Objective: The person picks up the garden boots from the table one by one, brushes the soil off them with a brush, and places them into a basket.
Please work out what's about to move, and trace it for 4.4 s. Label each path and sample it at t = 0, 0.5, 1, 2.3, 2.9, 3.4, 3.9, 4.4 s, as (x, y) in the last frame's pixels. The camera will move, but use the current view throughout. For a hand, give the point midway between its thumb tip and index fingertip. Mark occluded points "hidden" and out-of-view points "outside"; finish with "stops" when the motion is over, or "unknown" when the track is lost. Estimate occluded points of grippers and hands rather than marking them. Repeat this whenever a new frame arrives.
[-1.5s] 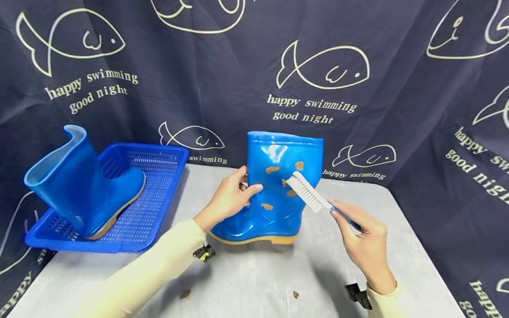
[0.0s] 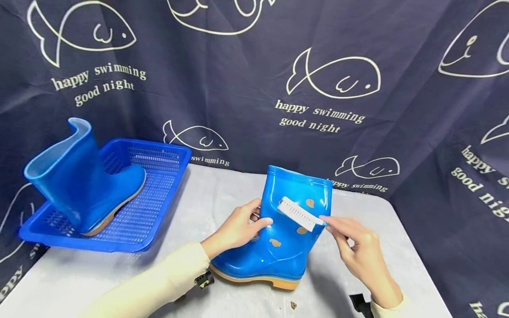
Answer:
blue rubber boot: (283, 232) (285, 231) (286, 230) (286, 230) (286, 222) stops
white brush with blue handle: (313, 219) (321, 207) (325, 213) (328, 218) (311, 246) (310, 243) (304, 251) (292, 264)
right hand: (333, 224) (342, 215) (345, 219) (348, 225) (330, 249) (330, 251) (323, 255) (310, 263)

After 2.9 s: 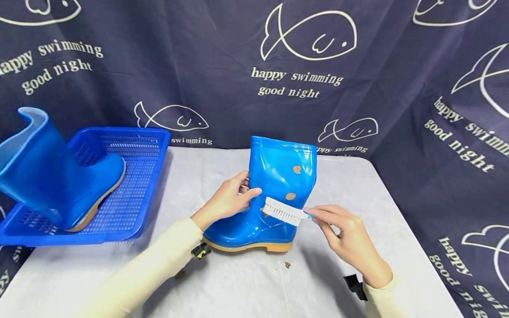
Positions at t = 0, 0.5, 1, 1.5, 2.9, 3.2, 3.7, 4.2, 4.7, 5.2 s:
white brush with blue handle: (298, 214) (297, 211) (292, 219) (282, 233) (325, 198) (316, 202) (328, 191) (328, 172) (332, 171) (322, 183)
right hand: (317, 214) (316, 216) (310, 221) (299, 230) (341, 205) (334, 206) (347, 197) (344, 178) (347, 176) (340, 185)

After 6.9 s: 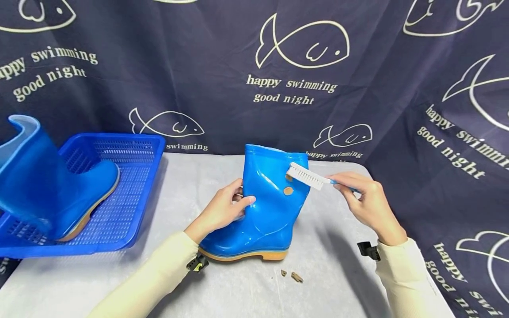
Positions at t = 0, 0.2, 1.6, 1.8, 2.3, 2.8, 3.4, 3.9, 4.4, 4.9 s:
blue rubber boot: (266, 207) (266, 207) (266, 208) (266, 209) (268, 203) (269, 209) (271, 210) (269, 206) (258, 208) (237, 196)
white brush with blue handle: (320, 179) (326, 182) (329, 184) (321, 197) (310, 243) (299, 272) (300, 282) (300, 284) (295, 281) (303, 255)
left hand: (258, 193) (258, 193) (258, 195) (257, 195) (258, 187) (260, 166) (270, 159) (273, 167) (260, 151) (251, 159)
right hand: (339, 183) (344, 186) (348, 190) (340, 201) (327, 246) (315, 273) (315, 280) (317, 282) (313, 280) (320, 258)

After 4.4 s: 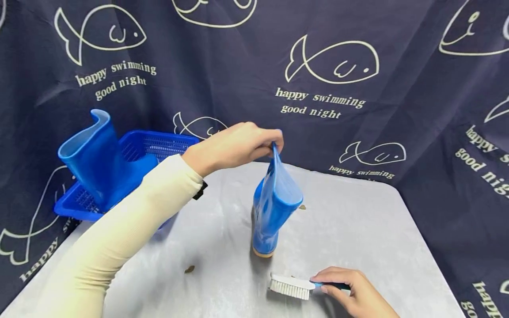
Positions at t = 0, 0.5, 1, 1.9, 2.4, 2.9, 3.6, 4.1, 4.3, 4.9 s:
blue rubber boot: (273, 205) (255, 192) (237, 195) (256, 197) (253, 195) (251, 191) stops
white brush with blue handle: (305, 285) (315, 261) (305, 253) (297, 227) (285, 190) (267, 176) (265, 181) (268, 173) stops
left hand: (279, 153) (271, 160) (263, 158) (252, 171) (240, 152) (239, 144) stops
right hand: (323, 288) (332, 266) (323, 256) (313, 232) (301, 195) (284, 179) (282, 182) (285, 175) stops

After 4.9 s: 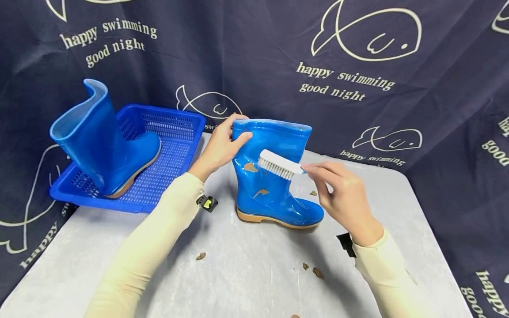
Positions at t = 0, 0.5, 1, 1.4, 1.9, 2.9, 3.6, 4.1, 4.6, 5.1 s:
white brush with blue handle: (293, 167) (281, 173) (274, 171) (285, 173) (281, 184) (287, 189) (287, 210) (288, 214) (289, 203) (289, 199)
right hand: (313, 169) (299, 175) (294, 175) (301, 178) (299, 186) (305, 191) (305, 211) (306, 215) (307, 209) (306, 206)

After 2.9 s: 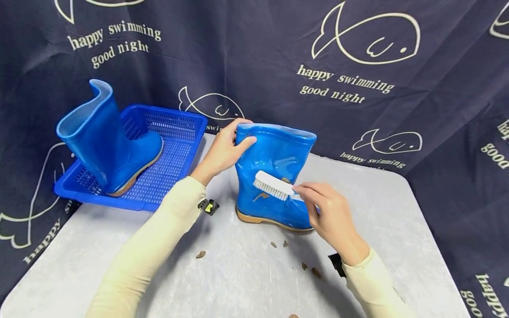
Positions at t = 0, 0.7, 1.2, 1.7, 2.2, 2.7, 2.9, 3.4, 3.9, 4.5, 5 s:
white brush with blue handle: (286, 188) (287, 210) (287, 213) (289, 203) (288, 198) (288, 200) (284, 210) (308, 192) (312, 197) (311, 197) (314, 186)
right hand: (304, 191) (305, 210) (305, 214) (306, 208) (305, 206) (304, 207) (300, 213) (327, 201) (332, 202) (331, 200) (334, 194)

